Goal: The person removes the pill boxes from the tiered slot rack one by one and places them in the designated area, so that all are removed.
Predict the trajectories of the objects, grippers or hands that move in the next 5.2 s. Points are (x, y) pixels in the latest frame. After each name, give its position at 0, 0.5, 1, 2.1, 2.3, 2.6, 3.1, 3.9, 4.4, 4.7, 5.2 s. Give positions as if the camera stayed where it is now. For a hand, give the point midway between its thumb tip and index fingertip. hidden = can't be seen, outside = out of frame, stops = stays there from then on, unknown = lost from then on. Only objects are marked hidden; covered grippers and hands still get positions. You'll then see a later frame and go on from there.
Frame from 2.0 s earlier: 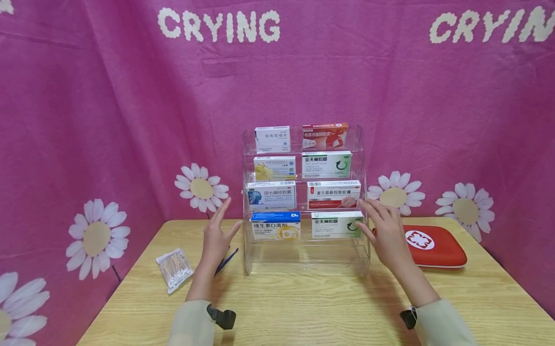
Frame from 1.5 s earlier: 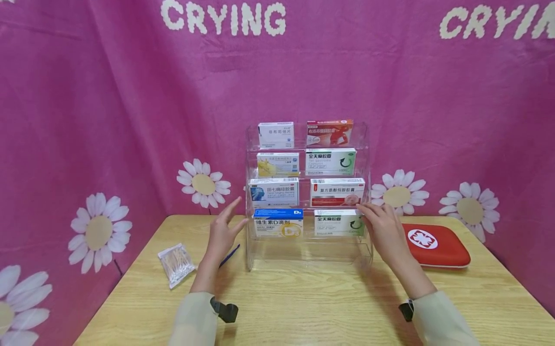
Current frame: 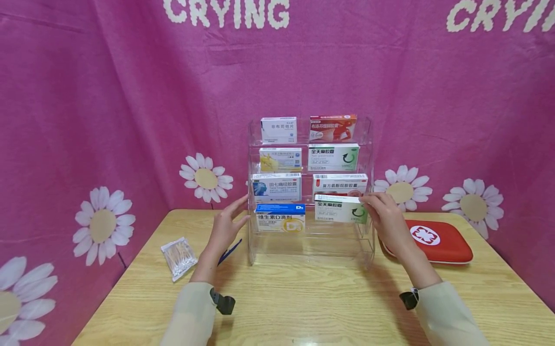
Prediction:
white and green pill box: (340, 209) (342, 200) (333, 202) (284, 244) (277, 251) (267, 261) (254, 276) (243, 288) (241, 293) stops
right hand: (363, 201) (367, 196) (358, 203) (309, 236) (302, 241) (290, 248) (276, 259) (267, 269) (268, 275) (268, 276) (269, 264)

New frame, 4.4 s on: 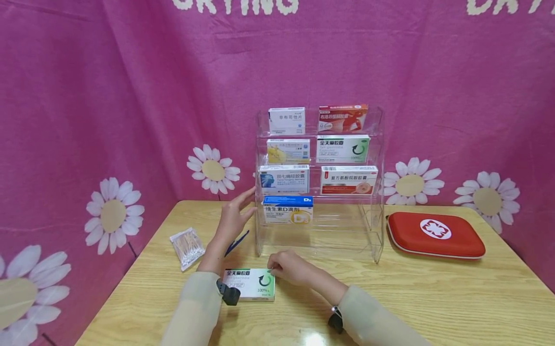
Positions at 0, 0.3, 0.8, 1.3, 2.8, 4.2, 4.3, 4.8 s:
blue and yellow vitamin D box: (288, 210) (288, 210) (288, 210) (288, 210) (291, 204) (305, 260) (305, 265) (304, 278)
right hand: (275, 267) (275, 268) (276, 257) (291, 233) (313, 202) (327, 248) (326, 252) (325, 263)

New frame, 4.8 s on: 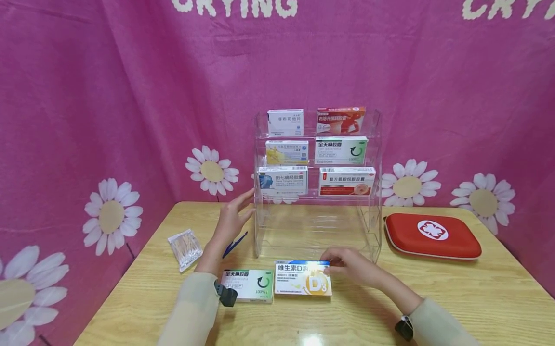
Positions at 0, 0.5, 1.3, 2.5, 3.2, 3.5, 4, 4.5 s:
white and red pill box: (347, 182) (347, 182) (347, 182) (346, 181) (344, 178) (340, 172) (330, 186) (289, 234)
right hand: (323, 264) (321, 269) (331, 240) (361, 175) (359, 172) (358, 169) (350, 187) (310, 229)

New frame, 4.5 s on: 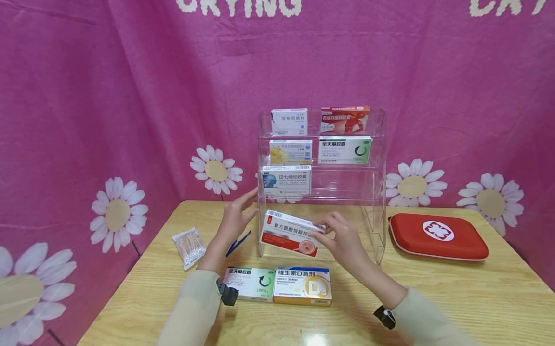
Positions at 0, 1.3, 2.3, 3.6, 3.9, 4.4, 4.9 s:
white and red pill box: (292, 234) (243, 302) (238, 323) stops
right hand: (313, 228) (265, 284) (265, 302) (298, 198) (307, 177) stops

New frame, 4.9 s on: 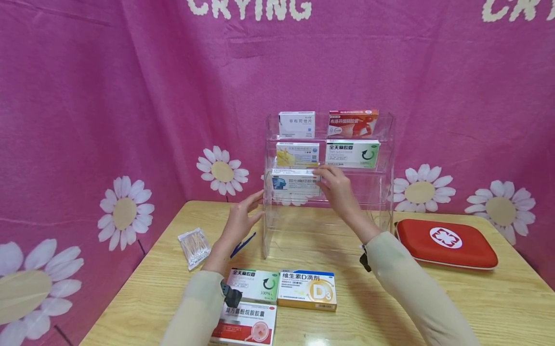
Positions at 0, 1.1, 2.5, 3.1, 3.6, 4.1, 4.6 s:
white pill box with blue head picture: (297, 182) (316, 183) (313, 317) (311, 328) stops
right hand: (316, 177) (342, 184) (339, 299) (336, 308) (334, 312) (335, 305) (356, 214)

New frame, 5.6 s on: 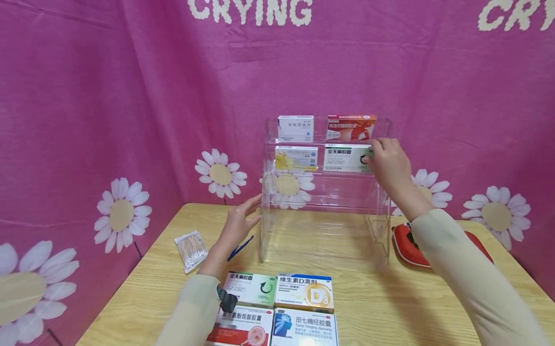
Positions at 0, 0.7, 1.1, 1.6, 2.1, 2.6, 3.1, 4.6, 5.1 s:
white and green pill box: (349, 159) (349, 157) (350, 152) (350, 140) (360, 155) (367, 201) (367, 254) (365, 298) (366, 299)
right hand: (368, 151) (367, 151) (369, 147) (372, 139) (384, 156) (394, 201) (391, 251) (380, 284) (379, 286)

